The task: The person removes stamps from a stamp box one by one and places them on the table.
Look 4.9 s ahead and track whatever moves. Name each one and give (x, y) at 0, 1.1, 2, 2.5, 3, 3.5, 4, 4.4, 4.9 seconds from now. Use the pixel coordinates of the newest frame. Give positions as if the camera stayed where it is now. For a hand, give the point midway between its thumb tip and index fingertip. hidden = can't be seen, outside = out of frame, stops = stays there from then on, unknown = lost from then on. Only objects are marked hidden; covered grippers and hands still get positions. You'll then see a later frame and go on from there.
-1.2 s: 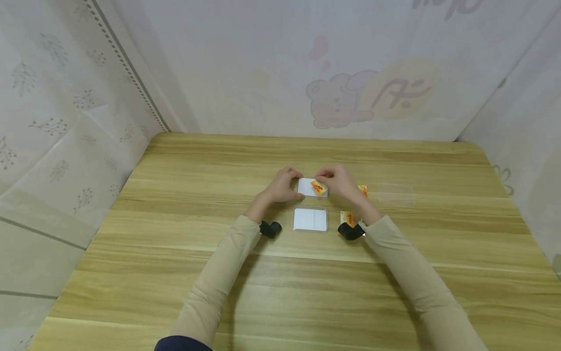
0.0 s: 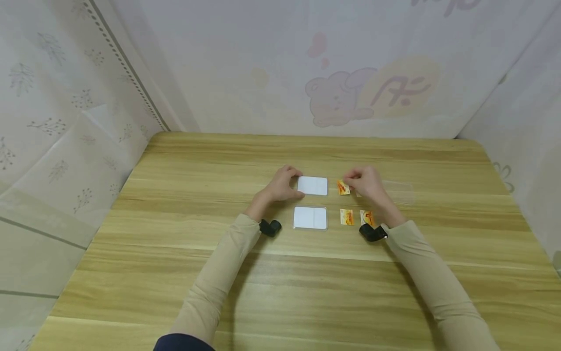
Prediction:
left hand: (296, 186) (296, 185) (326, 172) (348, 176) (373, 182) (382, 185) (379, 185) (379, 184) (373, 182)
right hand: (339, 181) (342, 185) (368, 174) (384, 177) (396, 185) (400, 189) (402, 191) (402, 191) (396, 190)

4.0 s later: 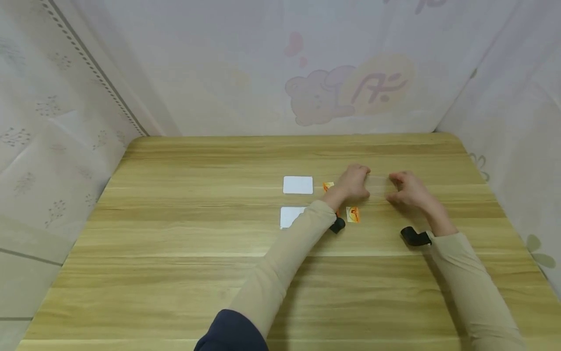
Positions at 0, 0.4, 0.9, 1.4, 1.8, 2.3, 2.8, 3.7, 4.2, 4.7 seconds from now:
clear plastic box lid: (379, 187) (378, 188) (371, 185) (359, 179) (348, 178) (332, 178) (314, 179) (296, 181) stops
left hand: (362, 182) (362, 181) (356, 179) (341, 176) (332, 174) (316, 174) (298, 176) (280, 182) stops
right hand: (384, 187) (384, 187) (378, 186) (364, 182) (355, 180) (338, 179) (319, 179) (301, 183) stops

